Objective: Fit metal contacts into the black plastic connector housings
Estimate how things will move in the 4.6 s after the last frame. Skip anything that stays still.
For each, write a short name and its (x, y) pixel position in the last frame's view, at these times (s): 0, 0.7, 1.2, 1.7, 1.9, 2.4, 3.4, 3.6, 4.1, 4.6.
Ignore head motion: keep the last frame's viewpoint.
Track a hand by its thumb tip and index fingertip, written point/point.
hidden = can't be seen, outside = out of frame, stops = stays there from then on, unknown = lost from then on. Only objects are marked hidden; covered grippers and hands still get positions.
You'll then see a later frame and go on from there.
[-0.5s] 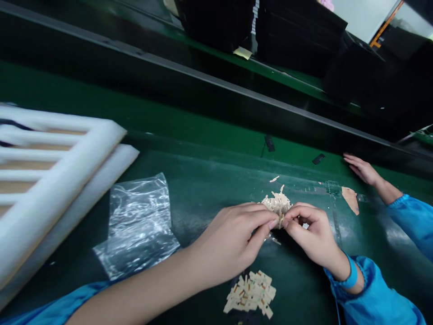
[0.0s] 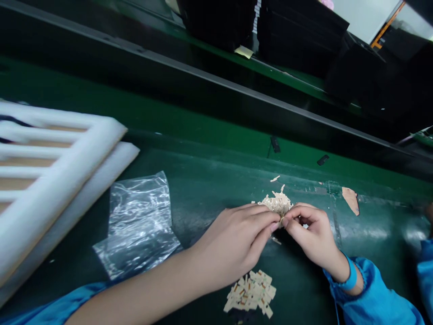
flexible contact strip with beige backing: (281, 222) (285, 224) (278, 224) (282, 223) (282, 224) (281, 221) (278, 232) (274, 229) (279, 241) (277, 216)
left hand: (273, 223)/(278, 233) (261, 217)/(258, 227) (278, 213)/(277, 227) (270, 222)/(284, 223) (269, 223)/(282, 224) (266, 220)/(265, 228) (272, 234)/(277, 240) (269, 229)/(276, 236) (267, 235)/(282, 242) (273, 220)/(276, 228)
right hand: (286, 222)/(281, 229) (285, 226)/(286, 230) (277, 232)/(278, 236) (283, 225)/(279, 231) (283, 226)/(278, 235) (285, 225)/(286, 234) (283, 232)/(275, 241) (281, 227)/(281, 237) (280, 243)/(277, 249) (279, 222)/(278, 226)

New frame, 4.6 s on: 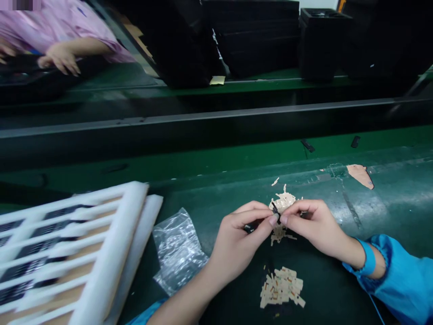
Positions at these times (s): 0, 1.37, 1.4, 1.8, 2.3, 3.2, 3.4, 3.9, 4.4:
flexible contact strip with beige backing: (277, 215) (279, 233) (279, 233) (275, 248) (282, 241) (282, 246) (282, 244) (285, 239) (288, 227)
black plastic connector housing: hidden hidden hidden hidden hidden (270, 228) (272, 229) (269, 230) (277, 232)
left hand: (275, 219)/(279, 226) (283, 225)/(274, 238) (282, 226)/(274, 238) (278, 240)/(272, 245) (243, 225)/(238, 224) (282, 232)/(277, 234) (286, 239)/(278, 239) (285, 242)/(276, 237) (277, 241)/(278, 217)
right hand: (279, 220)/(281, 223) (279, 231)/(282, 232) (279, 232)/(281, 233) (278, 244)/(279, 243) (284, 238)/(285, 239) (282, 248)/(285, 247) (281, 249)/(285, 248) (283, 238)/(287, 238) (284, 226)/(289, 229)

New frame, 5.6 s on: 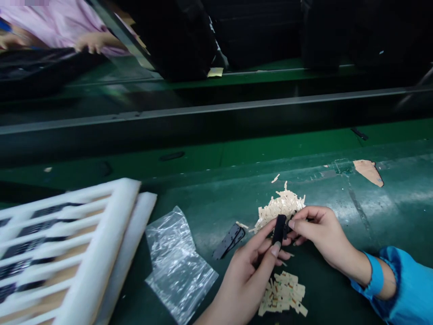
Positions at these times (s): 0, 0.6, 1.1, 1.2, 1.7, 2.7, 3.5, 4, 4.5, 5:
flexible contact strip with beige backing: (288, 227) (290, 225) (289, 225) (289, 226) (288, 227) (288, 228) (290, 228) (286, 236) (285, 238) (290, 230)
black plastic connector housing: (278, 232) (280, 233) (280, 233) (280, 233) (280, 233) (280, 233) (279, 232) (270, 240) (270, 240) (275, 226)
left hand: (277, 246)/(278, 219) (277, 248)/(280, 220) (278, 247)/(280, 219) (278, 247)/(280, 219) (279, 248)/(280, 219) (278, 248)/(278, 220) (279, 245)/(278, 220) (287, 251)/(279, 247) (285, 248)/(282, 252) (278, 236)/(283, 227)
right hand: (285, 224)/(290, 227) (286, 225)/(290, 228) (286, 224)/(289, 228) (286, 224)/(288, 227) (285, 224)/(288, 228) (282, 231)/(291, 227) (288, 224)/(291, 227) (286, 232)/(289, 234) (284, 239)/(289, 241) (288, 230)/(291, 231)

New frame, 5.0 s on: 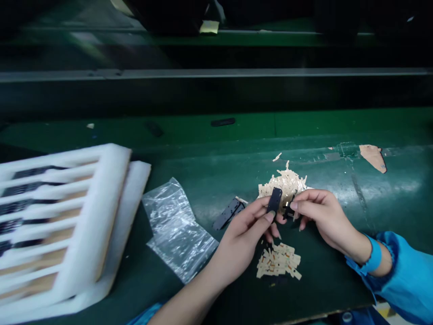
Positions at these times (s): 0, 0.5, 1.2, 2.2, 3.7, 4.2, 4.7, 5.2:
black plastic connector housing: (273, 204) (279, 211) (281, 213) (282, 213) (282, 213) (282, 212) (279, 211) (282, 214)
left hand: (277, 213)/(281, 205) (280, 223)/(276, 193) (280, 226)/(275, 195) (281, 226)/(277, 195) (281, 227)/(276, 197) (281, 225)/(276, 196) (281, 225)/(275, 196) (280, 221)/(281, 200)
right hand: (287, 208)/(290, 209) (287, 203)/(290, 208) (287, 205)/(292, 209) (286, 205)/(293, 210) (287, 209)/(293, 208) (285, 211)/(292, 208) (281, 217)/(291, 207) (283, 212)/(290, 222)

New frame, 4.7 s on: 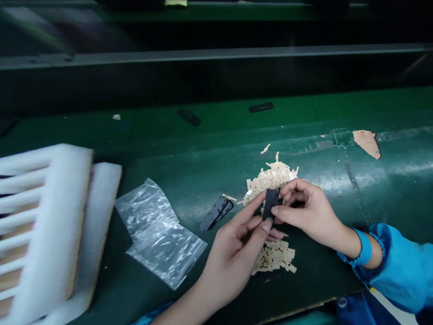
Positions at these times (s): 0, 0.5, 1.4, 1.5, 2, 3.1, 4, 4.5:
black plastic connector housing: (270, 206) (272, 210) (270, 219) (270, 219) (272, 222) (273, 217) (256, 239) hidden
left hand: (272, 221)/(266, 191) (271, 217)/(272, 194) (271, 217)/(286, 199) (272, 218)/(287, 200) (273, 219)/(290, 204) (267, 222)/(282, 214) (265, 255)/(274, 239) (272, 239)/(270, 252)
right hand: (272, 213)/(282, 201) (272, 208)/(281, 218) (278, 215)/(285, 200) (281, 210)/(287, 202) (279, 206)/(289, 206) (275, 225)/(269, 206) (292, 243)/(290, 241) (293, 243)/(288, 249)

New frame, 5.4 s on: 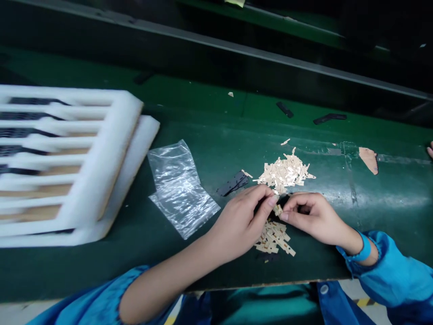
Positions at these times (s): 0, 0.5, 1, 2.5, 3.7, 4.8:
flexible contact strip with beige backing: (277, 207) (289, 199) (282, 192) (293, 170) (290, 174) (275, 192)
left hand: (274, 196)/(271, 211) (275, 207)/(262, 220) (280, 185)/(276, 202) (283, 167)/(291, 177) (282, 172)/(286, 181) (264, 195)/(270, 197)
right hand: (279, 218)/(283, 221) (293, 206)/(295, 212) (286, 200)/(287, 206) (299, 172)/(292, 178) (302, 172)/(298, 177) (277, 181)/(281, 199)

